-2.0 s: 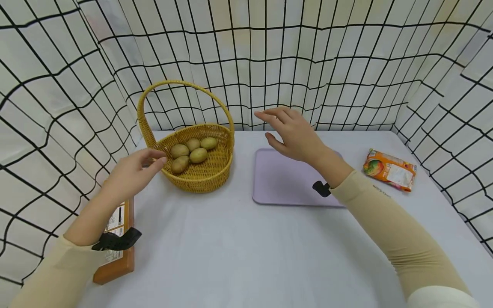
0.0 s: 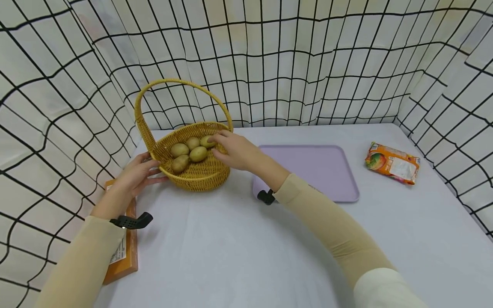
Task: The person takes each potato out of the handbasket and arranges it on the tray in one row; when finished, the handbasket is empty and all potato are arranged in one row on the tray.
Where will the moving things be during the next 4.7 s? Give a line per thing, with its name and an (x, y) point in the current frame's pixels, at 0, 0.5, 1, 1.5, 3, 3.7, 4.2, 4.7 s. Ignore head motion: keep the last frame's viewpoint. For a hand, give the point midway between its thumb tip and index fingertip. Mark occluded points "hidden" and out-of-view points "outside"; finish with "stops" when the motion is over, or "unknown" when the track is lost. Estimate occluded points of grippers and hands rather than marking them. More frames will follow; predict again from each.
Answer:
yellow wicker handbasket: (192, 157) (193, 156) (203, 157) (213, 157) stops
yellow-green potato: (198, 154) (198, 154) (198, 154) (198, 154) (222, 156) (223, 155) stops
left hand: (150, 155) (150, 156) (160, 158) (168, 159) (173, 158) stops
right hand: (202, 147) (197, 149) (204, 146) (210, 146) stops

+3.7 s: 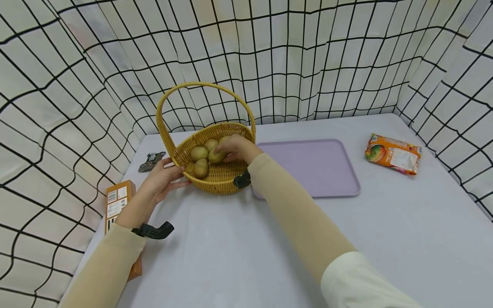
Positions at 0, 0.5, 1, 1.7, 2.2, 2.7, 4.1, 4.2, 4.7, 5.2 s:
yellow-green potato: (216, 156) (215, 153) (216, 153) (224, 150) (242, 151) (260, 153) (266, 164) (266, 165) (263, 165) (273, 160)
right hand: (209, 150) (208, 147) (205, 148) (215, 145) (233, 146) (250, 148) (253, 157) (253, 158) (252, 157) (264, 153)

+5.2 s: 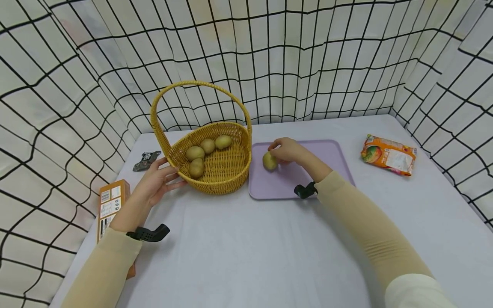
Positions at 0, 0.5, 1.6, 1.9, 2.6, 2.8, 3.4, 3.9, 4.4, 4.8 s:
right hand: (260, 153) (255, 157) (256, 154) (255, 151) (234, 147) (225, 145) (202, 127) (203, 134) (202, 145) (197, 148)

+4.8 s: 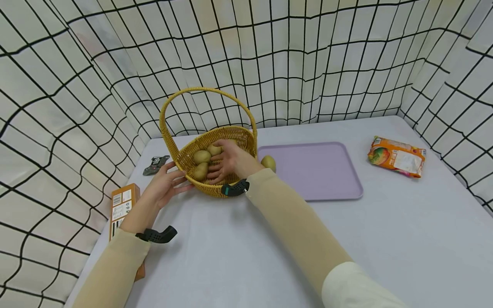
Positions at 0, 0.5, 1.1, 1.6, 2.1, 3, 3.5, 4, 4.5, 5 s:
brownish potato: (200, 172) (197, 171) (193, 170) (189, 165) (188, 162) (200, 153) (219, 156) (253, 162) (280, 163) (285, 164)
right hand: (204, 151) (193, 157) (183, 161) (181, 160) (182, 158) (193, 146) (211, 151) (241, 158) (265, 159) (273, 159)

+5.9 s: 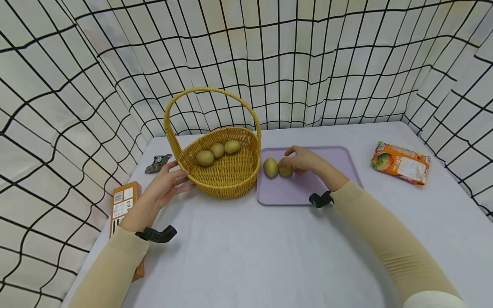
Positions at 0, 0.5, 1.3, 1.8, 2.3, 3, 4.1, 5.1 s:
right hand: (273, 159) (272, 156) (240, 159) (217, 151) (206, 147) (207, 139) (220, 149) (216, 151)

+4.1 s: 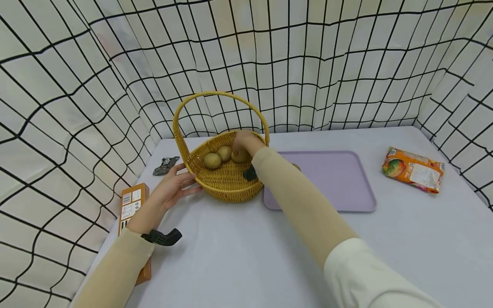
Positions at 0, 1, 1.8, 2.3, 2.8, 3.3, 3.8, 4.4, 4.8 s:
yellow-green potato: (240, 155) (236, 157) (215, 159) (229, 159) (262, 161) (295, 164) (309, 167) (312, 171) (310, 171)
right hand: (228, 152) (224, 154) (201, 156) (216, 155) (249, 158) (282, 161) (296, 164) (300, 167) (299, 168)

